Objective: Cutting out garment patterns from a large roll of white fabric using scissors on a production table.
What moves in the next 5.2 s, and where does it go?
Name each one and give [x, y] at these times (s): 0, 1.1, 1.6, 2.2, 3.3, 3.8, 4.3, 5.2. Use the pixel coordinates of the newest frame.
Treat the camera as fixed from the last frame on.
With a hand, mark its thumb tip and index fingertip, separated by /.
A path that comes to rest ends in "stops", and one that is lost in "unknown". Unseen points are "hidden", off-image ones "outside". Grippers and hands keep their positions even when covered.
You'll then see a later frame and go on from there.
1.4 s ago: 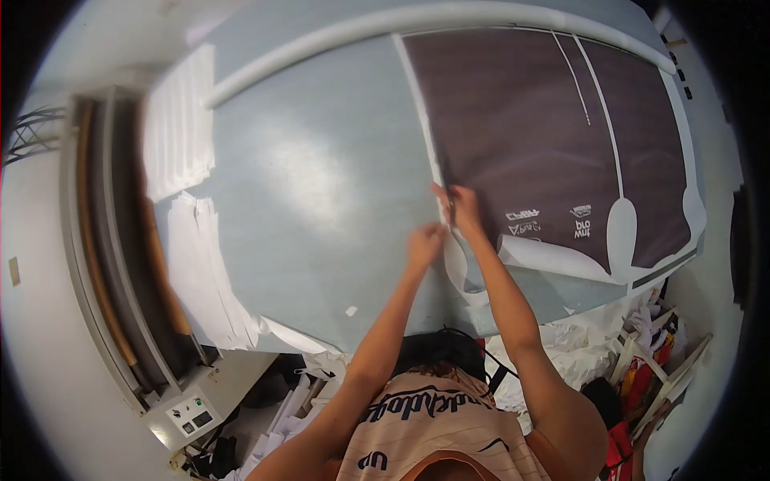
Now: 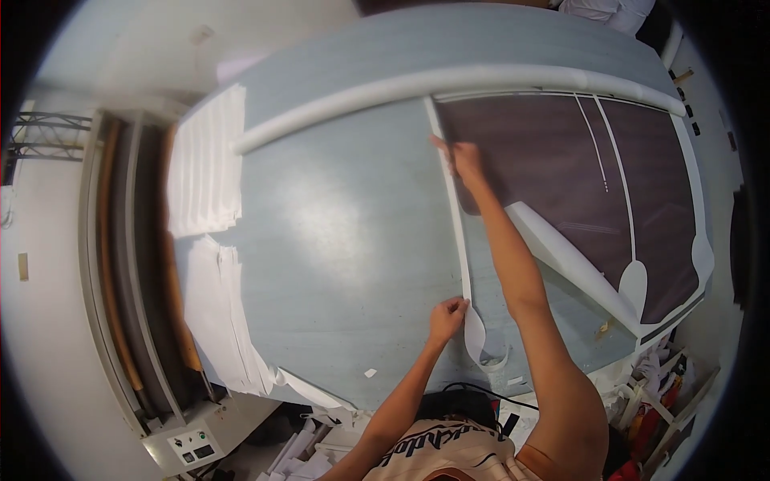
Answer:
large black scissors: [448, 144] [462, 309] [597, 428] [631, 392] [630, 360] [628, 350] [634, 338] [628, 331]
maroon pattern panel with logos: [541, 174] [541, 174] [541, 174] [541, 174] [537, 217] [535, 215] [542, 215] [525, 195]
long white offcut strip with rounded end: [463, 259] [395, 266] [343, 314] stops
left hand: [466, 299]/[465, 310] [380, 358]/[377, 353] [635, 296]/[637, 276] [644, 352]/[643, 338] [617, 347]/[616, 348] [615, 347]/[616, 345] [619, 349]/[620, 348] [583, 338]/[590, 330]
right hand: [433, 140]/[450, 158] [469, 326]/[465, 344] [583, 447]/[585, 453] [627, 407]/[626, 413] [627, 377]/[627, 381] [627, 365]/[625, 371] [631, 349]/[629, 356] [622, 344]/[622, 351]

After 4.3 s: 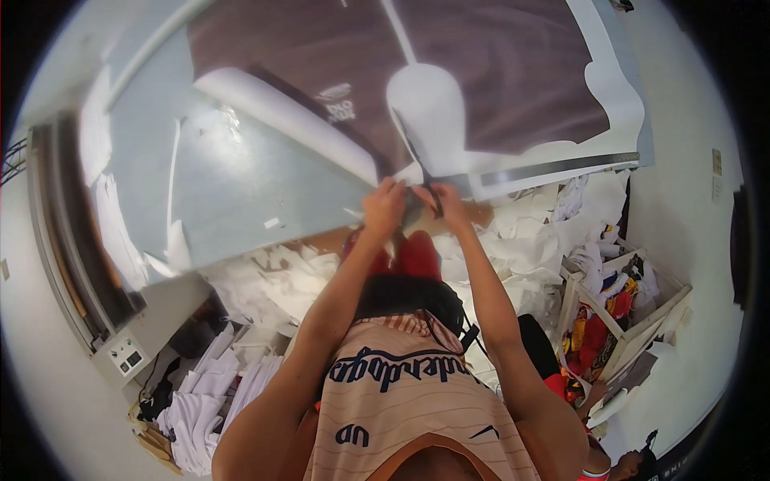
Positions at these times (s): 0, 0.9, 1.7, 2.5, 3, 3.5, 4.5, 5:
large black scissors: [423, 172] [402, 160] [391, 175] hidden hidden [408, 90] [412, 55] [394, 13]
left hand: [404, 190]/[403, 187] [315, 172]/[324, 161] [297, 166]/[304, 155] [305, 170]/[312, 158] [296, 168]/[303, 153] [352, 170]/[344, 152] [395, 156]/[385, 146] [393, 152]/[384, 144]
right hand: [417, 187]/[428, 201] [391, 178]/[404, 191] [390, 173]/[383, 182] [334, 152]/[354, 132] [337, 148]/[347, 131] [398, 107]/[405, 126] [400, 67]/[418, 82] [384, 23]/[401, 37]

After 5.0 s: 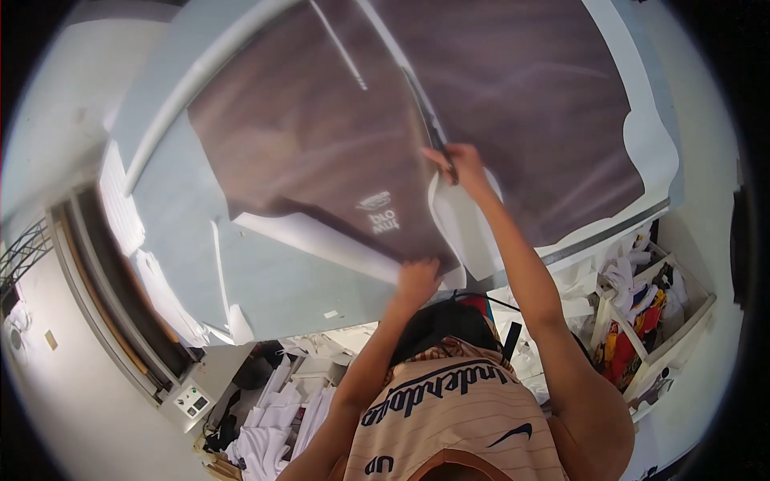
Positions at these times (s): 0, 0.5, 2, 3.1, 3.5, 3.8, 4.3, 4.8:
large black scissors: [433, 132] [398, 81] [360, 10] outside outside outside outside outside
maroon pattern panel with logos: [325, 150] [299, 138] [288, 93] [290, 91] [285, 83] [285, 83] [286, 81] [292, 79]
long white roll: [259, 18] [259, 18] outside outside stops
left hand: [441, 278]/[432, 271] [436, 204]/[424, 204] outside outside outside [345, 2]/outside [348, 4]/outside outside
right hand: [424, 152]/[444, 166] [388, 97]/[408, 109] [347, 14]/[367, 25] outside outside outside outside outside

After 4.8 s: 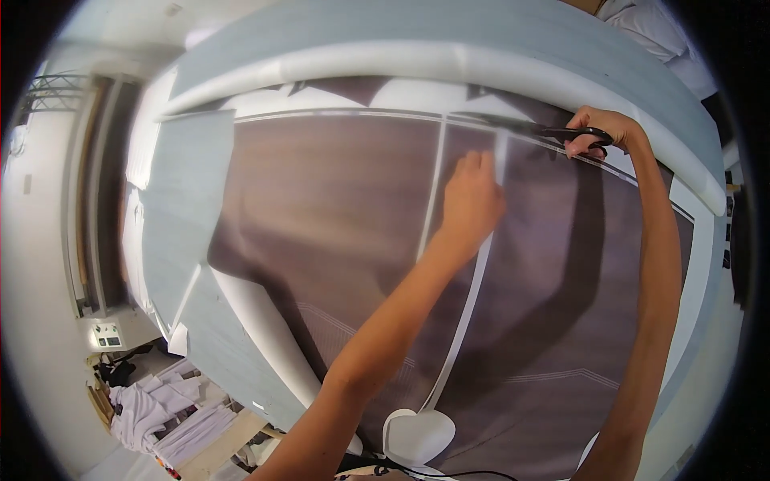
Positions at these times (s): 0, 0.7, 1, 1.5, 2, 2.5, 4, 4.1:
large black scissors: [541, 130] [536, 129] [535, 127] [520, 129] [487, 166] hidden outside outside
maroon pattern panel with logos: [343, 240] [361, 270] [363, 280] [386, 312] [407, 367] [422, 472] outside outside
left hand: [489, 182]/[487, 173] [545, 221]/[535, 210] [574, 241]/[568, 221] [609, 285]/[613, 249] [644, 373]/[663, 340] outside outside outside
right hand: [569, 155]/[578, 155] [558, 150]/[572, 159] [558, 149]/[577, 159] [548, 147]/[577, 162] [526, 195]/[573, 218] unknown

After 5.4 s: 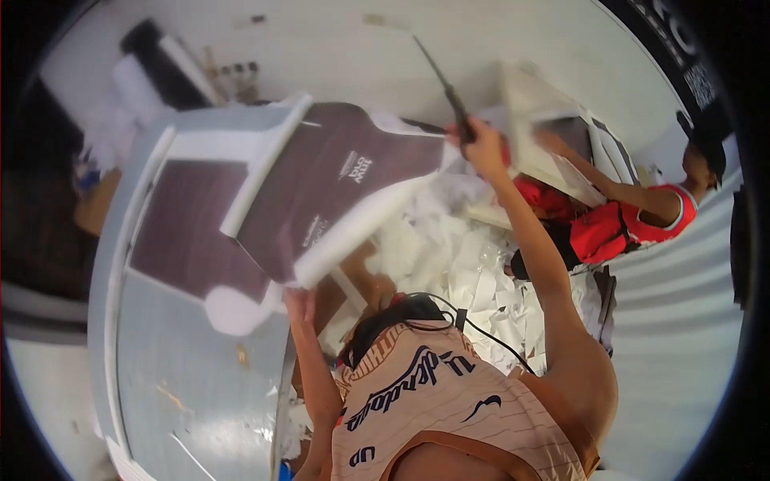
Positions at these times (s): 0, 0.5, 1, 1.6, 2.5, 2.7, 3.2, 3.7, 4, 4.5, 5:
large black scissors: [452, 99] [500, 101] [488, 162] [339, 238] [270, 319] [276, 323] [260, 341] [264, 351] [264, 356] [262, 373] [263, 412]
maroon pattern panel with logos: [325, 186] [380, 152] [325, 175] [210, 375] [206, 422] [206, 422] [235, 407] [243, 418] [242, 418] [239, 420] [237, 431]
left hand: [291, 276]/[293, 266] [316, 230]/[301, 211] [268, 230]/[261, 211] [179, 450]/[172, 442] [274, 414]/[259, 419] [275, 422]/[268, 436] [277, 376]/[277, 380] [276, 379]/[278, 387] [277, 379]/[279, 387] [277, 378]/[277, 385] [290, 377]/[292, 378]
right hand: [452, 136]/[454, 128] [489, 125]/[494, 120] [471, 173]/[476, 169] [342, 286]/[352, 281] [291, 321]/[304, 311] [294, 317]/[298, 303] [266, 326]/[264, 312] [271, 337]/[264, 325] [269, 340]/[259, 327] [272, 366]/[260, 353] [273, 411]/[267, 391]

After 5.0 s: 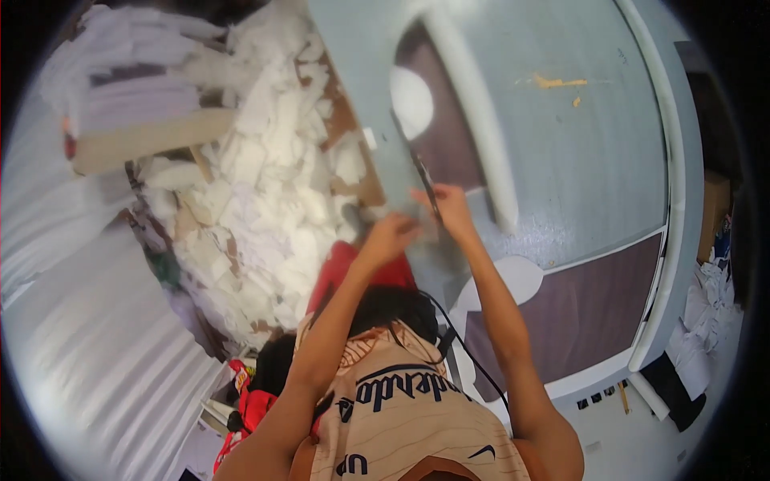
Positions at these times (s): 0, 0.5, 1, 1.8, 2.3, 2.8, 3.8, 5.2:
large black scissors: [423, 178] [416, 197] [387, 142] [376, 110] [377, 97] [380, 86] [379, 62] [454, 298]
maroon pattern panel with logos: [445, 120] [440, 104] [428, 98] [435, 92] [435, 91] [424, 83] [431, 56] [437, 77]
small white triangular offcut: [421, 226] [421, 216] [421, 205] stops
left hand: [414, 233]/[411, 228] [378, 47]/[378, 35] [380, 56]/[381, 44] [381, 53]/[390, 32] [378, 49]/[384, 30] [373, 42]/[372, 31] [362, 37]/[357, 5] [411, 64]/[431, 54]
right hand: [412, 194]/[431, 211] [402, 210]/[418, 228] [372, 161]/[377, 171] [356, 131]/[362, 147] [359, 117]/[365, 133] [364, 103]/[374, 121] [364, 76]/[382, 91] [420, 310]/[411, 325]

